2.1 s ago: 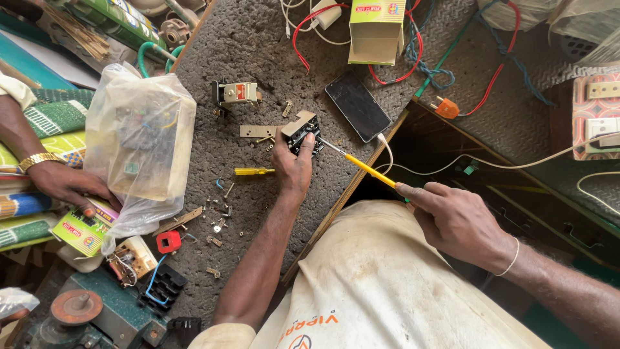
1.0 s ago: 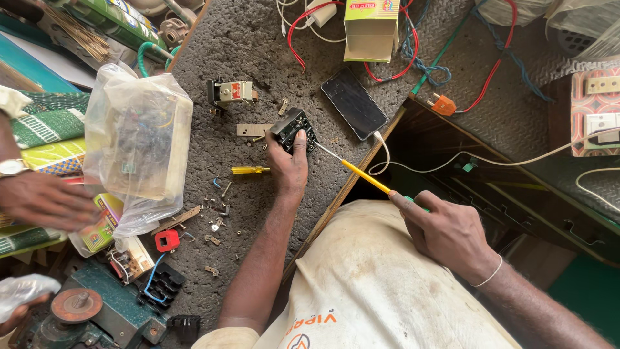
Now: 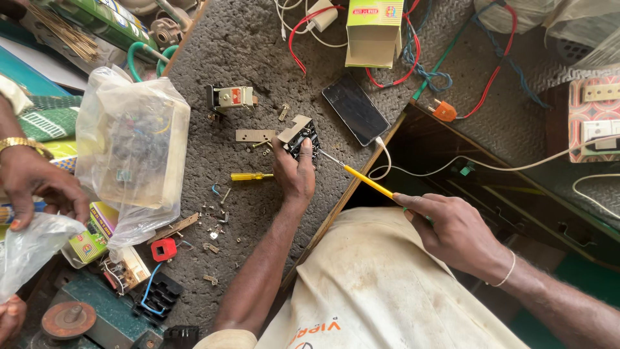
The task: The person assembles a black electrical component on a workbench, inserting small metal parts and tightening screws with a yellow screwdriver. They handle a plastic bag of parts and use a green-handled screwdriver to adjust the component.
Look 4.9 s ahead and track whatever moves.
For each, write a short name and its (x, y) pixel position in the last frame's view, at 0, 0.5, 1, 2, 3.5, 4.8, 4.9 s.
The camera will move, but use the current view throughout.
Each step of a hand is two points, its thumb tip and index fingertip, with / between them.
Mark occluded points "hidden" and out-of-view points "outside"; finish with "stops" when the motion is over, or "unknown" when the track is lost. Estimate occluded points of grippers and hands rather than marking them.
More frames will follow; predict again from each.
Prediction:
black electrical component: (298, 138) (299, 128) (285, 148) (301, 152) (308, 146) stops
long green-handled screwdriver: (383, 190) (389, 182) (293, 77) (278, 93) stops
small clear plastic bag of parts: (32, 249) (32, 249) (32, 249) (32, 249) (261, 216) (269, 210) (275, 211)
left hand: (305, 140)/(294, 134) (306, 136)/(297, 129) (288, 166)/(275, 139) (208, 221)/(192, 216) (296, 210)/(293, 196) (297, 222)/(292, 225) (285, 213)/(285, 215)
right hand: (408, 216)/(395, 196) (418, 197)/(405, 183) (313, 123)/(298, 92) (306, 170)/(302, 130) (311, 211)/(305, 203) (324, 231)/(303, 201) (323, 230)/(309, 204)

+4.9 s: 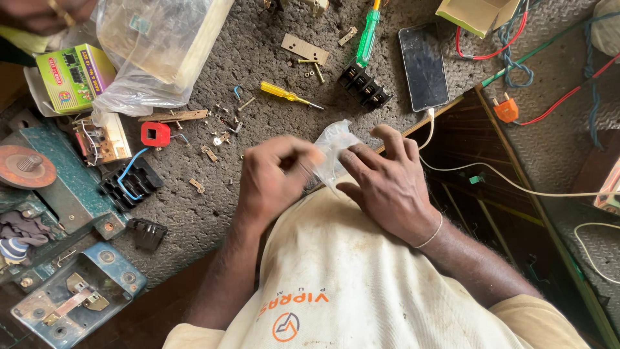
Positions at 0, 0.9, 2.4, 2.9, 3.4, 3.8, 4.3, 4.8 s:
small clear plastic bag of parts: (332, 152) (351, 179) (346, 176) (349, 178) (348, 177) (341, 174) (252, 180) (208, 191)
small metal contact strip: hidden hidden hidden hidden hidden hidden (374, 160) (394, 101)
left hand: (314, 153)/(310, 154) (296, 131)/(347, 116) (253, 133)/(341, 105) (257, 136)/(344, 108) (254, 142)/(340, 108) (266, 148)/(336, 106) (237, 168)/(244, 131) (205, 159)/(180, 146)
right hand: (343, 187)/(342, 154) (385, 181)/(382, 158) (375, 198)/(365, 165) (377, 203)/(372, 163) (375, 195)/(374, 170) (364, 174)/(373, 146) (376, 164)/(378, 151) (397, 107)/(396, 102)

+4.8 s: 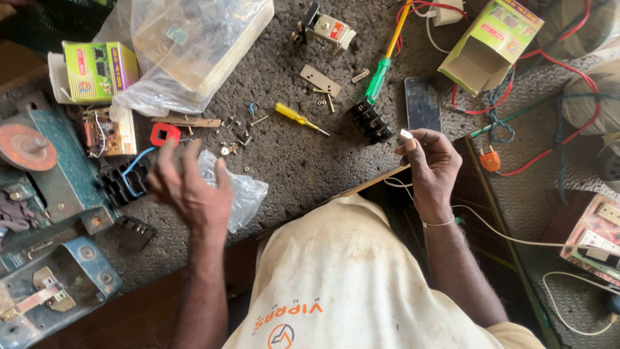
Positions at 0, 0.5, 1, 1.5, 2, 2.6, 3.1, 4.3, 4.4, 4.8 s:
black electrical component: (371, 121) (385, 127) (386, 138) (394, 146) (395, 146) (394, 144) (393, 152) (324, 176) (303, 183) (107, 254)
small clear plastic bag of parts: (235, 194) (235, 194) (235, 194) (235, 194) (235, 194) (235, 194) (235, 194) (235, 194) (235, 194) (193, 203)
small metal contact strip: (406, 135) (412, 158) (391, 155) (392, 164) (392, 164) (392, 166) hidden hidden hidden hidden
left hand: (221, 162)/(202, 146) (368, 126)/(380, 104) (368, 135)/(356, 130) (386, 160)/(364, 143) (390, 182)/(364, 148) (387, 183)/(362, 151) (367, 166)/(360, 146) (333, 171)/(332, 161) (316, 180)/(315, 165) (140, 249)/(123, 241)
right hand: (408, 140)/(407, 136) (416, 168)/(416, 159) (391, 165)/(405, 154) (384, 166)/(418, 121) (381, 170)/(428, 106) (380, 168)/(432, 114) (412, 159)/(414, 130) (352, 197)/(347, 192) (337, 203)/(334, 197) (246, 224)/(217, 203)

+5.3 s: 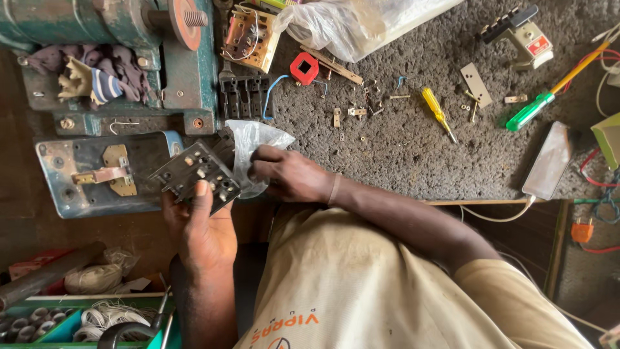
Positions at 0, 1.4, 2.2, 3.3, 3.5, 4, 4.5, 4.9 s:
black electrical component: (197, 177) (341, 162) (434, 198) (395, 173) (402, 174) stops
small yellow screwdriver: (439, 114) (439, 114) (439, 114) (487, 125) (479, 180) (457, 187) stops
small clear plastic bag of parts: (254, 155) (259, 168) stops
left hand: (202, 188)/(181, 167) (350, 166)/(346, 148) (441, 203)/(438, 180) (402, 177)/(399, 164) (409, 178)/(403, 162) stops
right hand: (266, 191)/(253, 174) (385, 119)/(386, 114) (456, 210)/(463, 199) (501, 126)/(513, 107) (484, 181)/(524, 164) (463, 192)/(492, 184) stops

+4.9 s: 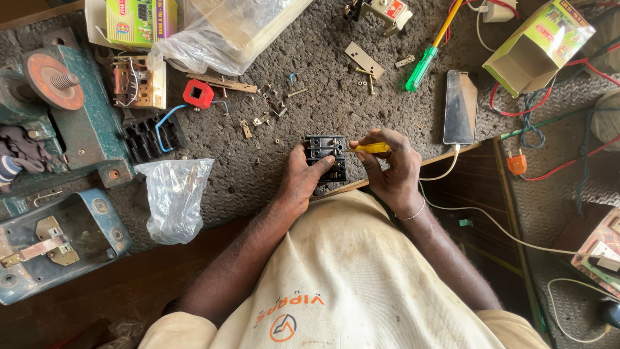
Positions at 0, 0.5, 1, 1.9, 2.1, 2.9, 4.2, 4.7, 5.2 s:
black electrical component: (325, 158) (327, 159) (322, 156) (320, 155) (320, 156) (319, 154) (313, 161) (341, 154) (357, 157)
small yellow screwdriver: (365, 148) (351, 152) (396, 121) (351, 143) (348, 143) (373, 129) (408, 94) (410, 157) (417, 161)
left hand: (331, 159)/(323, 146) (331, 160)/(322, 147) (326, 157)/(319, 145) (324, 157)/(316, 146) (325, 156)/(317, 147) (324, 156)/(320, 144) (316, 162)/(311, 152) (349, 160)/(342, 140) (363, 160)/(356, 138)
right hand: (360, 150)/(373, 132) (338, 160)/(351, 139) (405, 119)/(425, 100) (342, 155)/(340, 146) (337, 157)/(338, 148) (369, 142)/(368, 122) (397, 102)/(400, 93) (407, 165)/(433, 149) (416, 170)/(440, 145)

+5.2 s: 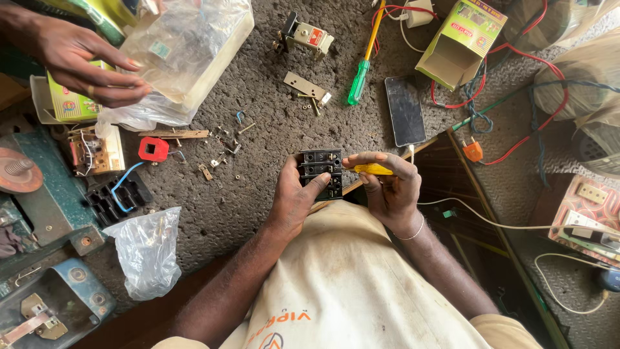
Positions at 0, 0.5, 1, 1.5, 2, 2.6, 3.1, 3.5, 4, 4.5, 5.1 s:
black electrical component: (321, 174) (321, 173) (324, 178) (322, 179) (327, 172) (324, 178) (324, 179) (325, 179) (321, 175) (267, 174) (365, 119)
long green-handled screwdriver: (369, 50) (369, 50) (369, 50) (369, 50) (369, 50) (369, 50) (369, 50) (369, 50) (369, 50) (369, 50) (439, 182)
small yellow screwdriver: (364, 169) (363, 168) (352, 177) (349, 170) (342, 172) (351, 172) (362, 170) (354, 178) (360, 176) (297, 162) (297, 162)
left hand: (326, 176)/(316, 158) (326, 175)/(317, 158) (330, 180)/(320, 163) (327, 181)/(319, 163) (331, 175)/(321, 166) (330, 179)/(321, 166) (330, 181)/(321, 166) (332, 183)/(322, 168) (327, 180)/(316, 166) (273, 180)/(261, 166) (372, 128)/(357, 96)
right hand: (365, 176)/(377, 150) (362, 173)/(374, 149) (338, 185)/(363, 163) (351, 174)/(364, 154) (350, 169)/(365, 152) (345, 165)/(359, 157) (359, 177)/(366, 164) (359, 187)/(363, 180) (361, 173)/(364, 173) (336, 90)/(347, 67) (452, 219)/(468, 191)

